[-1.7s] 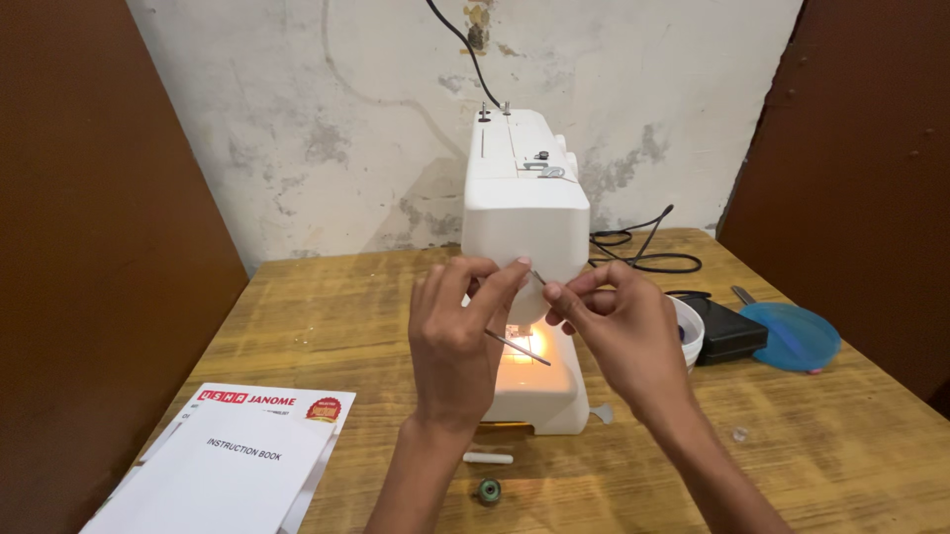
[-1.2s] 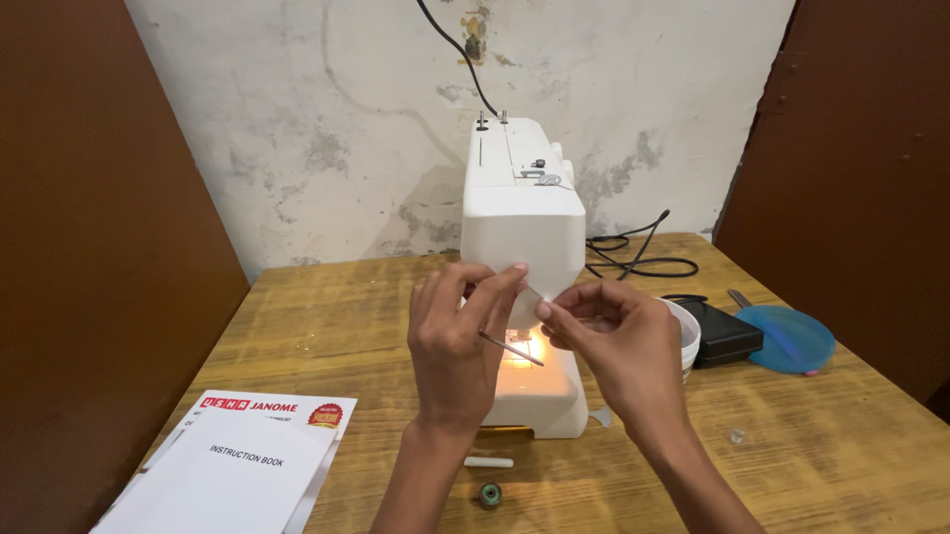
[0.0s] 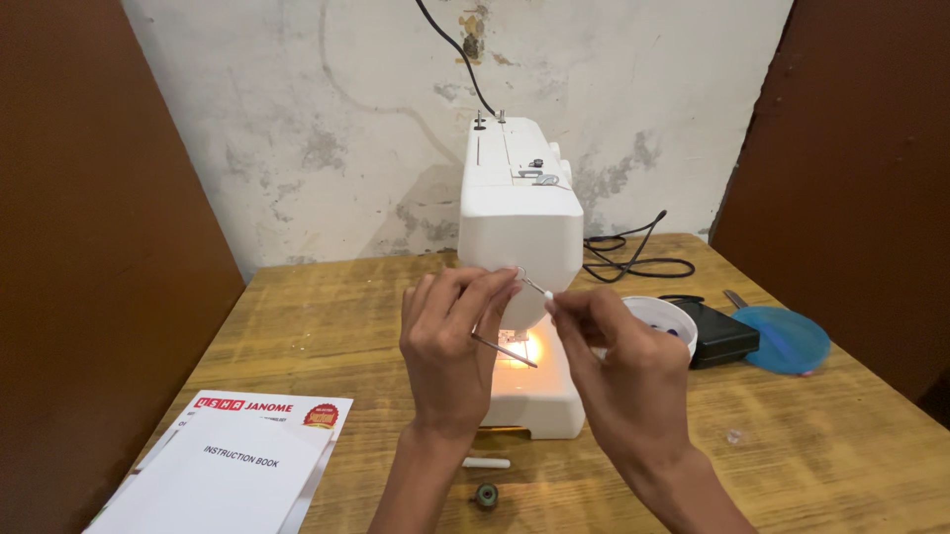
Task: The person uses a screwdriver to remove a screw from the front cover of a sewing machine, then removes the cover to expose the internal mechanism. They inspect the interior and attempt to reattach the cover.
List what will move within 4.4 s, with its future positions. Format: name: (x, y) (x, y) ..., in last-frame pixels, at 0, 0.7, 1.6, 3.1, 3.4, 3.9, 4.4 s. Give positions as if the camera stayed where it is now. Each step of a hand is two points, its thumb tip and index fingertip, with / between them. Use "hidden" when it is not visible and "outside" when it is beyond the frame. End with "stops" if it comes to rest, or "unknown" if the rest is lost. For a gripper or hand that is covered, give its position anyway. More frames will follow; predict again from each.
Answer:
red-handled screwdriver: (479, 337) (479, 340) (485, 346) (417, 379) (439, 364) (504, 318) (538, 336)
small white-handled seam ripper: (548, 295) (548, 292) (532, 287) (620, 416) stops
small white screw cap: (520, 273) (520, 273) (519, 277) hidden (431, 407) stops
left hand: (511, 291)/(509, 270) (509, 293)/(509, 268) (506, 299)/(514, 268) (436, 420)/(410, 392) (415, 343)/(415, 350) (515, 323)/(524, 306) (544, 179)/(483, 157)
right hand: (557, 315)/(566, 305) (557, 298)/(565, 292) (542, 294)/(543, 286) (611, 422)/(617, 416) (613, 388)/(618, 373) (512, 372)/(510, 355) (545, 345)/(528, 332)

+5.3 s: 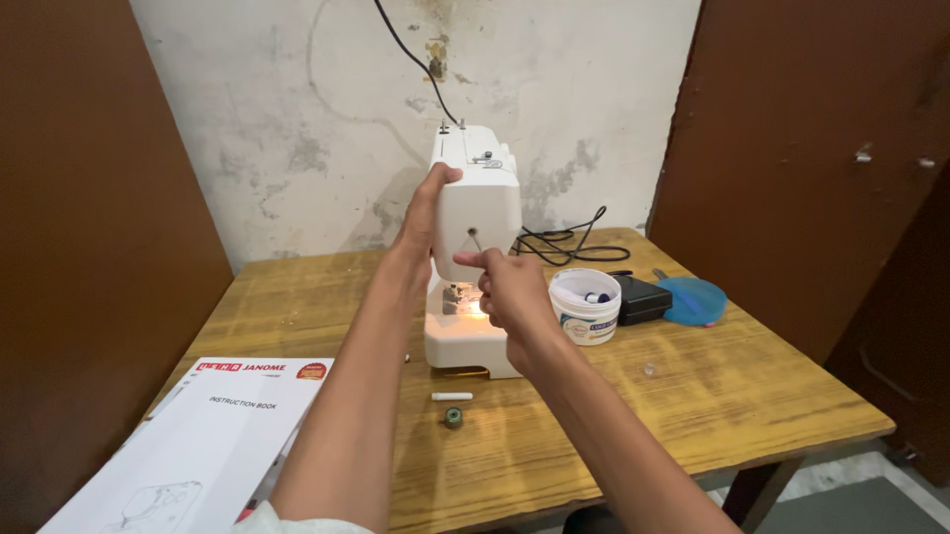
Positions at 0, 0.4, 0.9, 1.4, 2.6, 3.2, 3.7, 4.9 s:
left hand: (456, 174)/(471, 186) (451, 173)/(471, 186) (451, 177)/(474, 185) (451, 176)/(472, 186) (451, 176)/(470, 187) (451, 177)/(470, 195) (442, 182)/(436, 210) (465, 285)/(429, 247)
right hand: (487, 260)/(459, 262) (480, 256)/(460, 255) (474, 264)/(484, 284) (478, 256)/(457, 255) (480, 258)/(484, 254) (477, 255)/(463, 259) (488, 277)/(468, 273) (477, 254)/(468, 261)

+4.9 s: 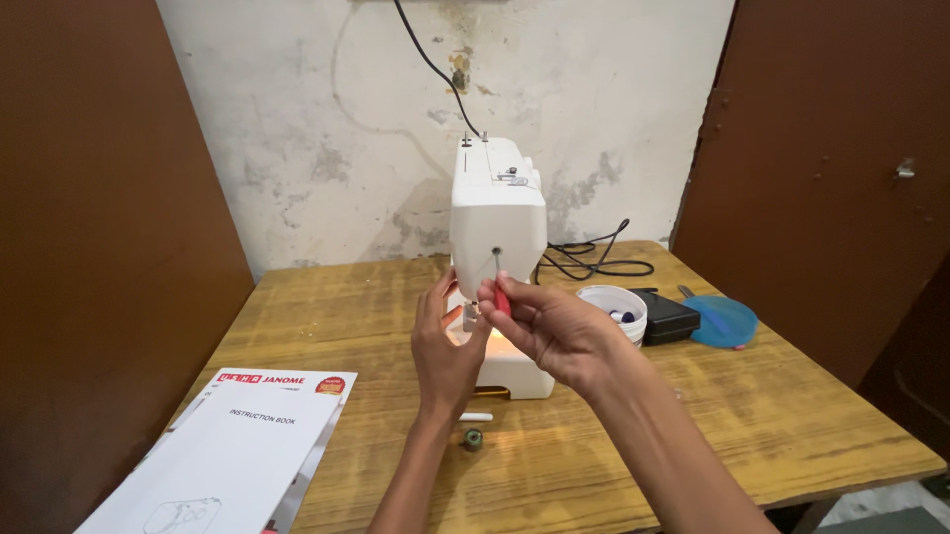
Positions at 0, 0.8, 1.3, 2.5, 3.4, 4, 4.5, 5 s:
left hand: (491, 308)/(455, 268) (523, 323)/(520, 300) (508, 313)/(492, 303) (507, 339)/(508, 304) (528, 312)/(503, 311) (530, 319)/(504, 307) (518, 334)/(519, 299) (517, 330)/(525, 297)

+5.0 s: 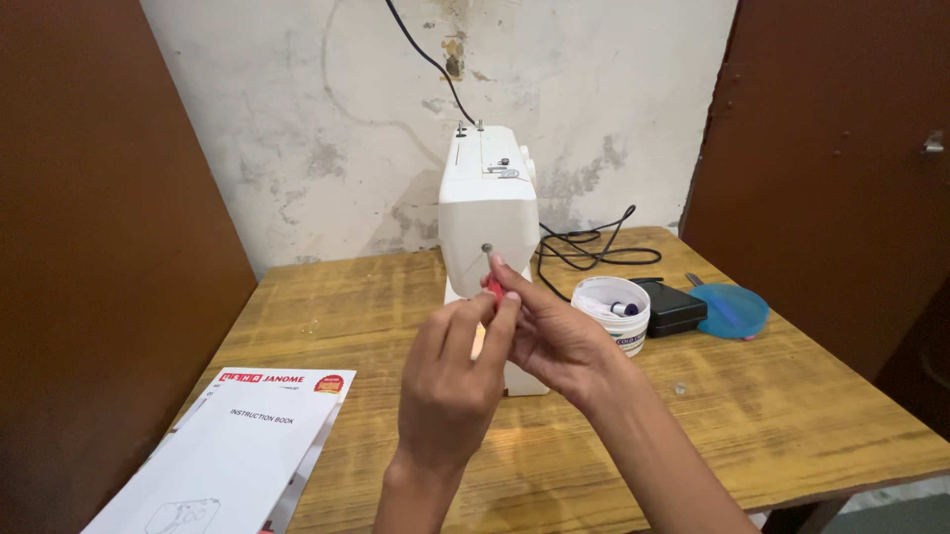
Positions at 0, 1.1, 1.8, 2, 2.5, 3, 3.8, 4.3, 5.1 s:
red-handled screwdriver: (493, 280) (497, 303) (536, 343) (575, 351) (589, 363) (585, 377) stops
small metal screw: (487, 248) (488, 253) (519, 331) (555, 394) stops
left hand: (499, 325)/(504, 291) (480, 233)/(435, 216) (464, 259)/(437, 229) (467, 261)/(437, 234) (558, 255)/(425, 222) (537, 251)/(423, 223) (536, 254)/(427, 221) (541, 263)/(429, 226) (542, 268)/(428, 233)
right hand: (509, 264)/(497, 275) (493, 277)/(481, 300) (527, 323)/(523, 341) (574, 333)/(559, 344) (590, 353)/(577, 360) (579, 358)/(572, 371) stops

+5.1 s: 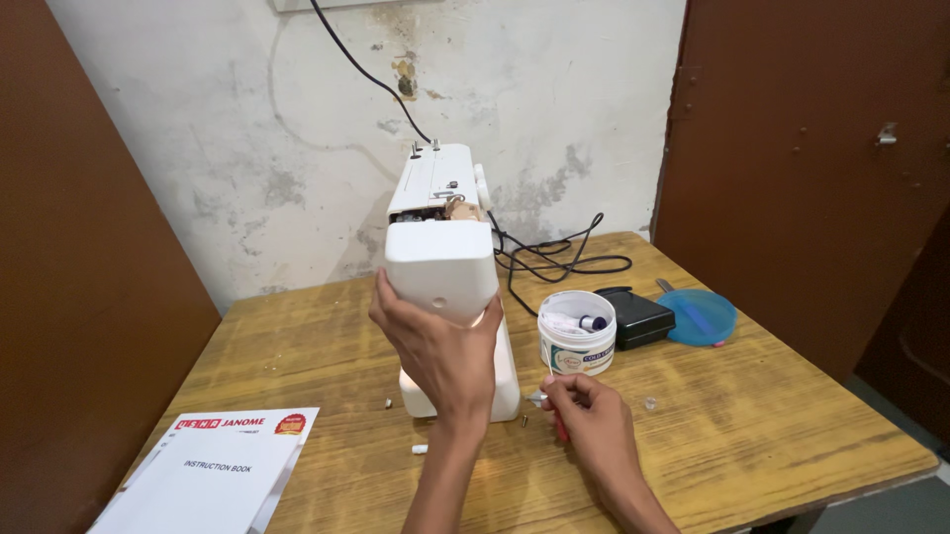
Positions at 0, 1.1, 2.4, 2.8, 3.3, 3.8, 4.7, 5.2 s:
white sewing machine front cover: (441, 282) (446, 292) (330, 342) (333, 344) (319, 351) (328, 358) (334, 371) (330, 372)
left hand: (498, 297)/(374, 271) (504, 303)/(375, 283) (311, 334)/(313, 329) (282, 344)/(327, 321) (293, 340)/(314, 334) (358, 346)/(293, 351) (376, 378)/(301, 357) (376, 375)/(303, 358)
right hand: (549, 381)/(543, 394) (548, 380)/(543, 392) (546, 391)/(542, 401) (543, 395)/(544, 408) stops

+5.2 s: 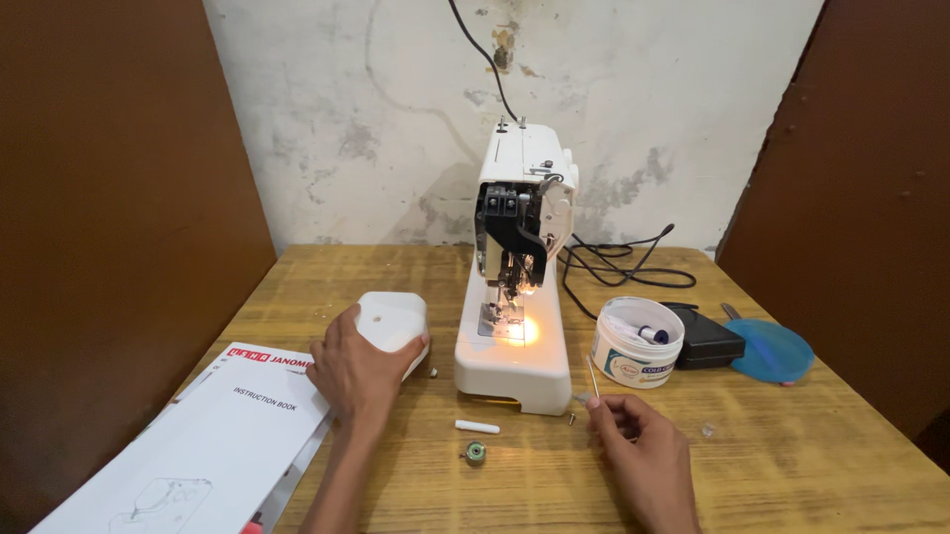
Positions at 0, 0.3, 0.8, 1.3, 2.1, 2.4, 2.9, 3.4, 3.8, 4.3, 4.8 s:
left hand: (424, 344)/(356, 313) (422, 344)/(354, 311) (417, 344)/(353, 310) (414, 346)/(357, 310) (425, 317)/(378, 294) (503, 313)/(483, 293) (527, 308)/(499, 300) (521, 307)/(500, 303) (521, 310)/(501, 310) stops

